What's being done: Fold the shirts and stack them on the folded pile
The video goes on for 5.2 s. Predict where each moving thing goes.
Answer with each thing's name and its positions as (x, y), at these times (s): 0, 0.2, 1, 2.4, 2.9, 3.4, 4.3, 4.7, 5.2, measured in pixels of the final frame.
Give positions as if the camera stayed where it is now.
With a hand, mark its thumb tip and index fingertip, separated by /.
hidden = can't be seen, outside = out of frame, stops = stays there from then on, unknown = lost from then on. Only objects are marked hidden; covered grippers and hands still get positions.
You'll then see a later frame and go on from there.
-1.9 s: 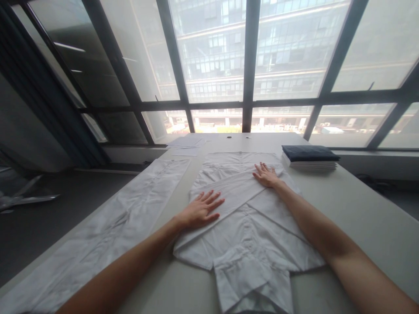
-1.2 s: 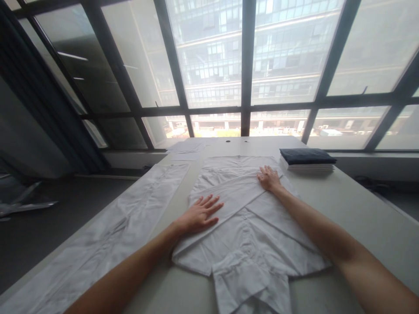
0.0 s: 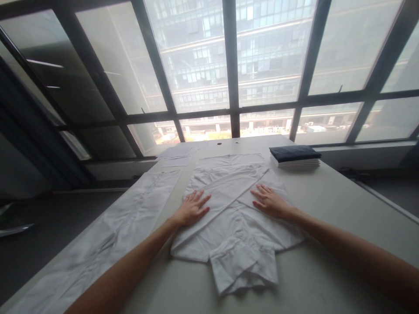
left hand: (209, 208)/(210, 196) (208, 203)/(209, 193) (207, 207)/(211, 197) (217, 262)/(232, 237) (220, 274)/(233, 244) (221, 236)/(220, 242) (229, 256)/(239, 231) stops
right hand: (254, 203)/(251, 192) (252, 198)/(250, 189) (252, 201)/(247, 193) (263, 230)/(250, 225) (275, 251)/(253, 238) (264, 233)/(269, 238) (258, 253)/(242, 230) (258, 249)/(244, 231) (258, 256)/(241, 233)

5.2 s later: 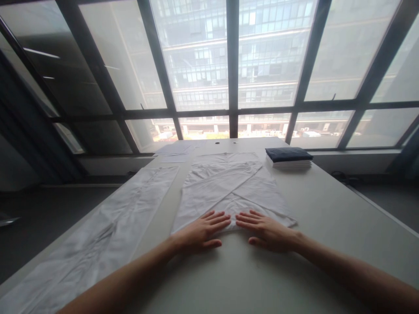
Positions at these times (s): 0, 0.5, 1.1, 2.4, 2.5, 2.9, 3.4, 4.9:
left hand: (222, 247)/(234, 223) (221, 254)/(234, 223) (221, 258)/(237, 232) (217, 234)/(225, 227) (216, 236)/(224, 230) (218, 240)/(231, 224) (218, 230)/(226, 224) (215, 230)/(222, 224)
right hand: (250, 245)/(235, 224) (250, 232)/(239, 221) (252, 240)/(238, 226) (257, 226)/(262, 235) (257, 226)/(263, 235) (255, 230)/(243, 218) (254, 219)/(250, 226) (254, 220)/(262, 228)

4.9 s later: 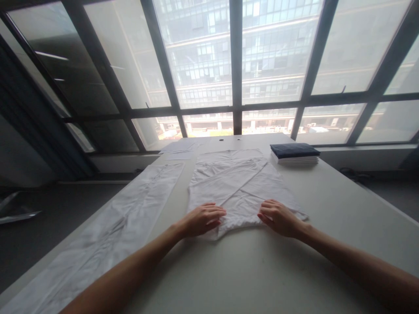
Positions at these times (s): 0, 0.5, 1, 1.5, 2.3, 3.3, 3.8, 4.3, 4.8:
white collared shirt: (238, 188) (237, 189) (238, 188) (239, 189) (238, 189) (242, 192) (248, 195) (249, 196) (256, 201)
left hand: (220, 224)/(227, 219) (221, 224)/(225, 223) (221, 232)/(231, 224) (221, 238)/(231, 222) (222, 224)/(232, 212) (215, 219)/(221, 220) (204, 190)/(208, 184) (202, 176)/(203, 180) (198, 195)/(197, 200)
right hand: (259, 215)/(266, 222) (259, 215)/(265, 224) (261, 227)/(276, 232) (266, 221)/(260, 214) (264, 220)/(259, 220) (269, 210)/(283, 220) (277, 209)/(283, 213) (271, 215)/(275, 206) (286, 203)/(289, 197)

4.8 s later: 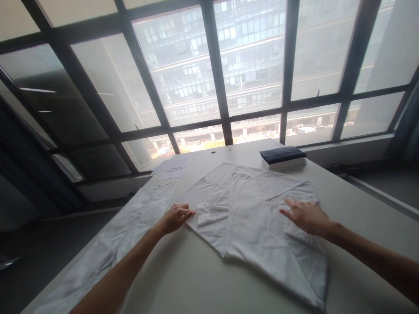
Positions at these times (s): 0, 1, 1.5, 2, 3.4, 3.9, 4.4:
white collared shirt: (252, 212) (250, 218) (250, 220) (246, 217) (250, 198) stops
left hand: (193, 214)/(193, 219) (185, 232)/(193, 219) (186, 244)/(193, 229) (174, 277)/(185, 253) (191, 199)/(188, 202) (197, 203)/(195, 205) (192, 204)/(191, 201)
right hand: (281, 209)/(284, 202) (291, 208)/(288, 197) (294, 207)/(288, 197) (323, 253)/(320, 251) unknown

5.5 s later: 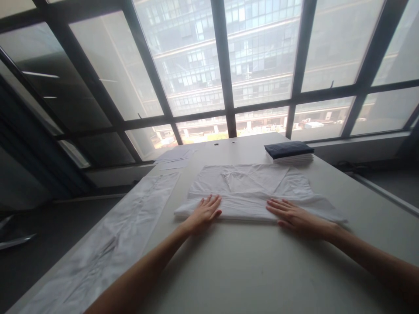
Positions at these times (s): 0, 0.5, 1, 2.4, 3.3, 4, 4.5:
left hand: (222, 212)/(222, 199) (221, 215)/(223, 198) (227, 226)/(228, 201) (225, 212)/(225, 196) (206, 206)/(206, 194) (220, 211)/(222, 199) (218, 211)/(221, 200)

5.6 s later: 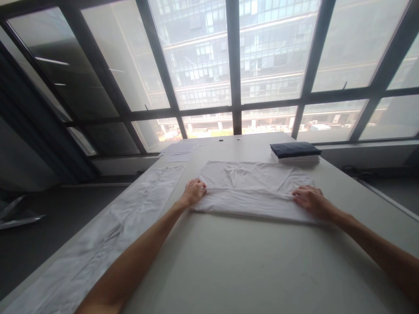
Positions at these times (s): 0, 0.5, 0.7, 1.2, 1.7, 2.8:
white collared shirt: (252, 189) (251, 191) (254, 206) stops
left hand: (205, 190)/(206, 188) (186, 212)/(183, 212) (183, 241)/(180, 239) (216, 201)/(214, 195) (223, 196)/(220, 196) (232, 209)/(239, 195)

